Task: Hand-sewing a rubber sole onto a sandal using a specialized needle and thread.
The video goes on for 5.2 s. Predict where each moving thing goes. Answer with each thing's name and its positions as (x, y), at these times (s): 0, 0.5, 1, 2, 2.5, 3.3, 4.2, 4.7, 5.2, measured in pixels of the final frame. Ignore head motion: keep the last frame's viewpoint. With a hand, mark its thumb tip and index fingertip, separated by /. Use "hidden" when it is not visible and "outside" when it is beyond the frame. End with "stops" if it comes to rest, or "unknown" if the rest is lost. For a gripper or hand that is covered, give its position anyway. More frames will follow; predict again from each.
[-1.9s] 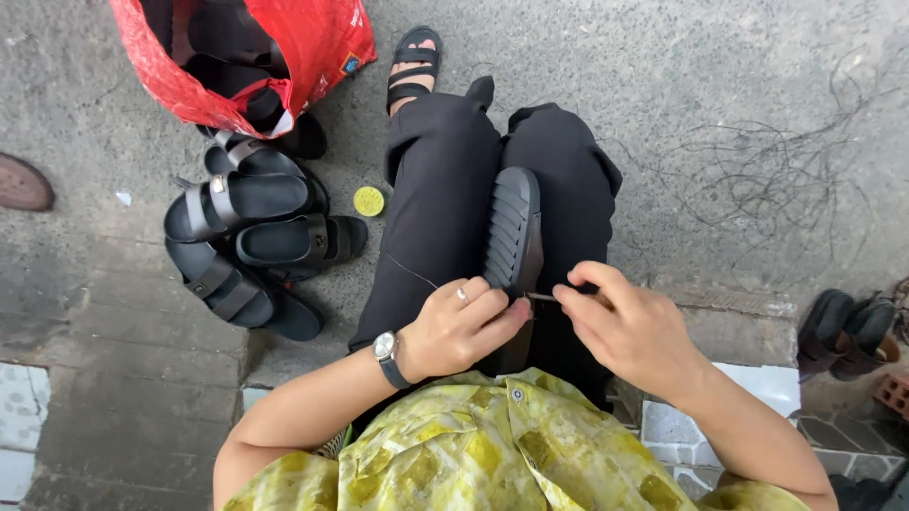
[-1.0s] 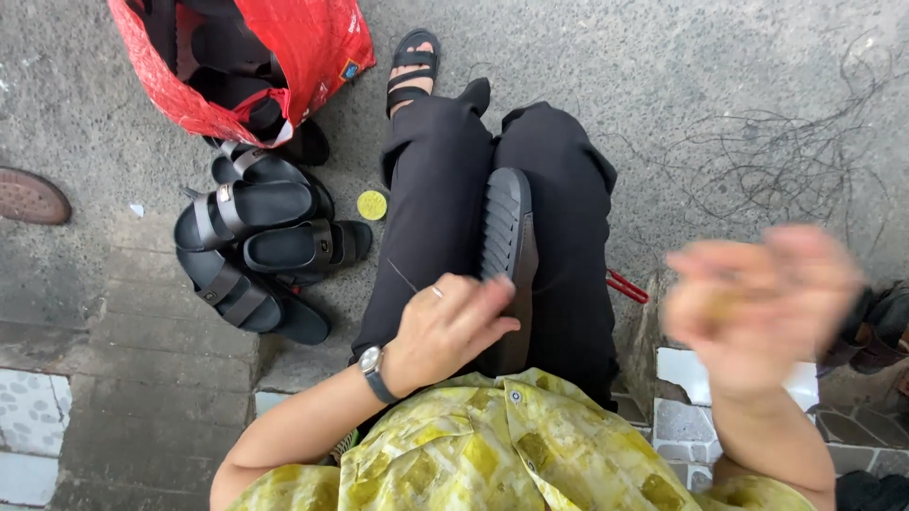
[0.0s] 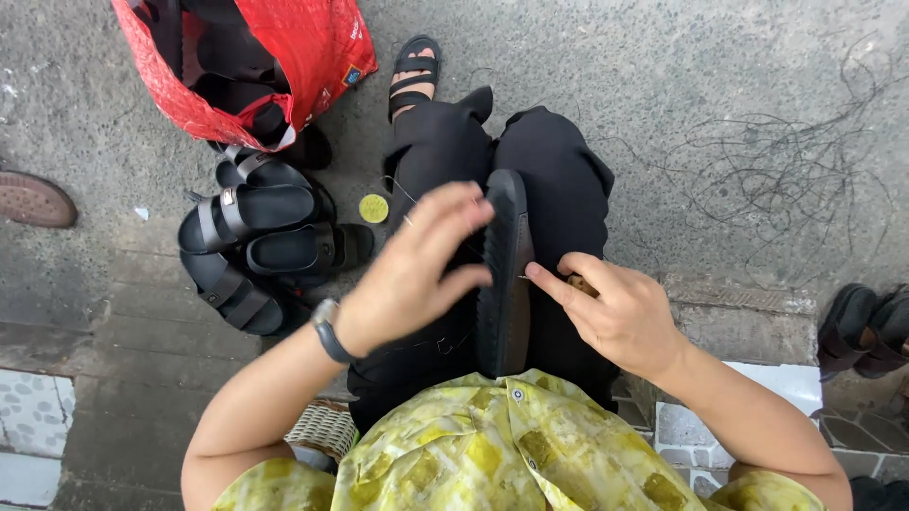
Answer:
wooden-handled stitching awl: (575, 284) (542, 274) (539, 286) (566, 292) (580, 296) (571, 278) hidden hidden (594, 311)
dark sewing thread: (403, 193) (418, 214) (491, 276) (560, 269) (523, 268) (425, 215) (413, 260) (425, 265) (544, 283)
left hand: (489, 271)/(488, 209) (508, 292)/(503, 236) (484, 286)/(495, 272) (518, 315)/(509, 288) (477, 102)/(513, 152) (512, 289)/(507, 232) (529, 284)/(523, 249) (519, 302)/(509, 317) (490, 226)/(507, 268)
right hand: (567, 281)/(531, 269) (544, 278)/(524, 267) (534, 297)/(536, 273) (668, 295)/(665, 249) (547, 284)/(534, 281) (572, 282)/(537, 261) (608, 278)/(572, 261) (602, 338)/(585, 330) (568, 301)/(557, 295)

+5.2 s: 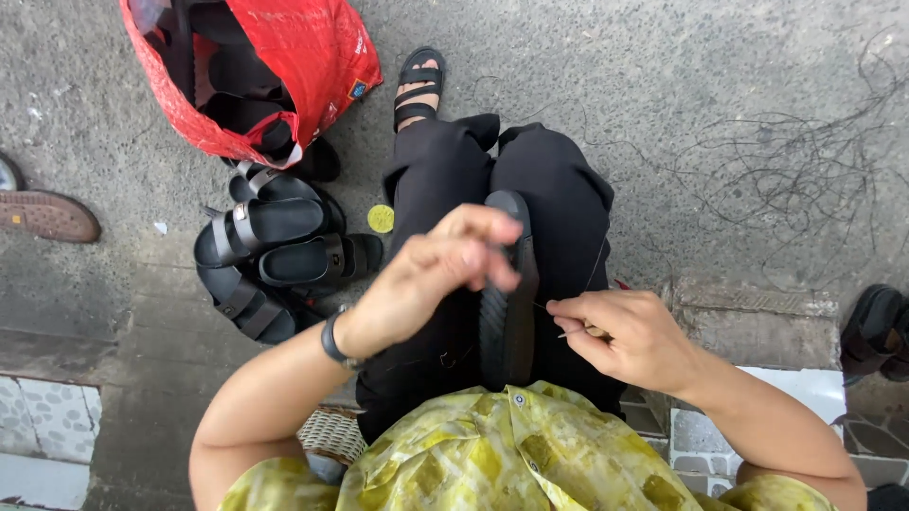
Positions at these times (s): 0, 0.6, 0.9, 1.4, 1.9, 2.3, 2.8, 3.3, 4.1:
wooden-handled stitching awl: (592, 329) (584, 282) (582, 283) (538, 276) (544, 283) (565, 307) (565, 298) (683, 304) (583, 277)
dark sewing thread: (540, 305) (457, 251) (418, 225) (461, 252) (499, 276) (415, 275) (416, 279) (569, 233) (460, 230)
left hand: (481, 254)/(500, 293) (474, 231)/(486, 185) (510, 304)/(505, 245) (514, 298)/(501, 248) (502, 301)/(497, 277) (519, 302)/(517, 306) (527, 304)/(511, 322) (505, 315)/(474, 264) (428, 169)/(432, 133)
right hand: (566, 320)/(555, 313) (579, 282)/(538, 267) (577, 290)/(536, 269) (536, 283)/(522, 271) (548, 295)/(535, 275) (570, 316)/(553, 302) (577, 302)/(558, 290) (660, 306)/(621, 267) (573, 281)/(535, 259)

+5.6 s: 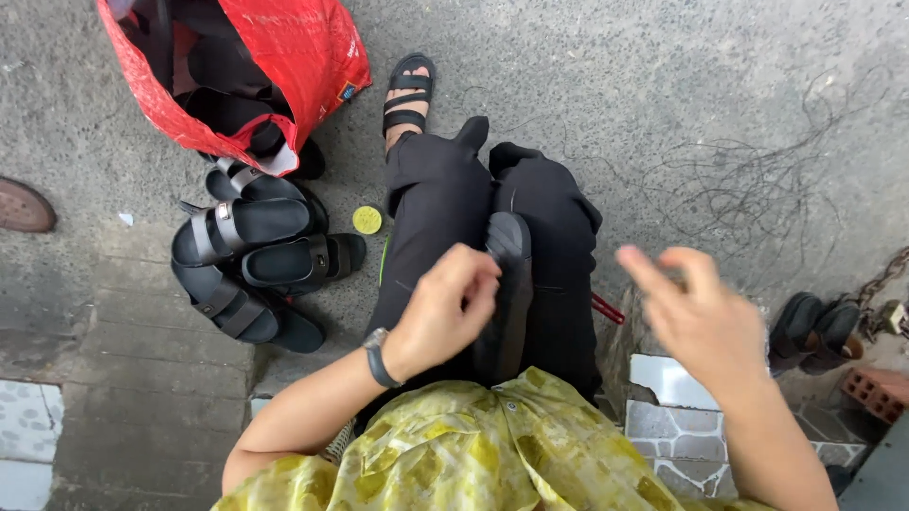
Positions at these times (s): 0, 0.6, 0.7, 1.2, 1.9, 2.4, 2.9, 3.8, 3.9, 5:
black rubber-soled sandal with brown side: (507, 295) (512, 298) (512, 295) (511, 293) (520, 291) (520, 289) (518, 297) (525, 294) (525, 294) (516, 296)
wooden-handled stitching awl: (673, 277) (584, 295) (578, 296) (547, 290) (578, 322) (575, 299) (661, 317) (587, 284) (586, 284) (571, 282)
dark sewing thread: hidden hidden hidden (418, 285) (440, 284) (445, 282) (595, 250) (436, 223) (439, 226) (415, 274)
left hand: (489, 280)/(496, 277) (520, 306)/(517, 253) (521, 305)/(518, 252) (505, 332)/(490, 326) (545, 308)/(540, 313) (556, 310)/(545, 320) (524, 315)/(506, 268) (511, 269)/(524, 228) (522, 296)/(524, 246) (508, 302)/(506, 279)
right hand: (657, 289)/(627, 258) (575, 295)/(541, 275) (576, 297)/(544, 277) (545, 300)/(538, 276) (588, 326)/(564, 312) (582, 307)/(571, 295) (640, 312)/(617, 272) (583, 286)/(546, 270) (583, 287)/(544, 269) (565, 287)/(546, 266)

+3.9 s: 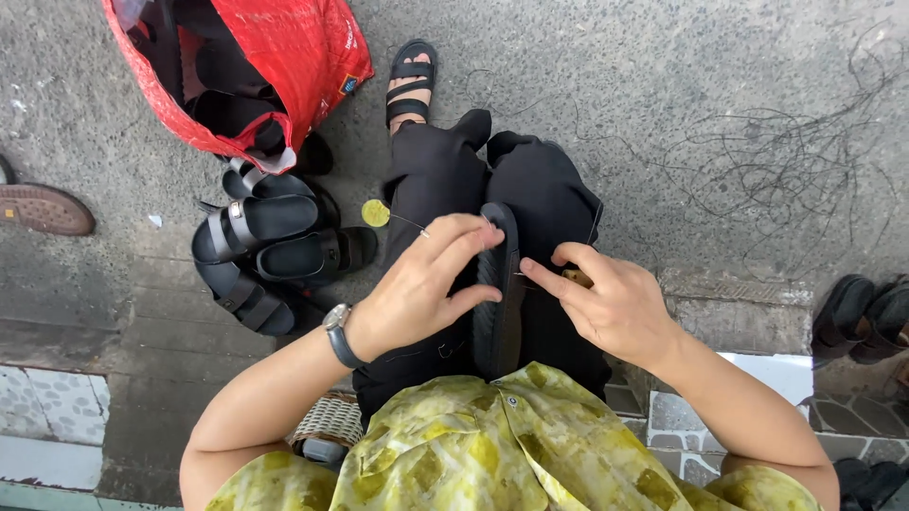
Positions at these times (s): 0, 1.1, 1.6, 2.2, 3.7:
wooden-handled stitching awl: (571, 277) (552, 275) (571, 285) (557, 312) (576, 264)
dark sewing thread: (409, 221) (395, 270) (424, 272) (530, 288) hidden
left hand: (500, 290)/(497, 239) (491, 297)/(488, 273) (520, 302)/(514, 315) (507, 294)/(499, 307) (509, 280)/(506, 236)
right hand: (569, 279)/(526, 262) (547, 281)/(525, 258) (570, 297)/(550, 287) (550, 300)/(543, 294) (572, 267)/(526, 252)

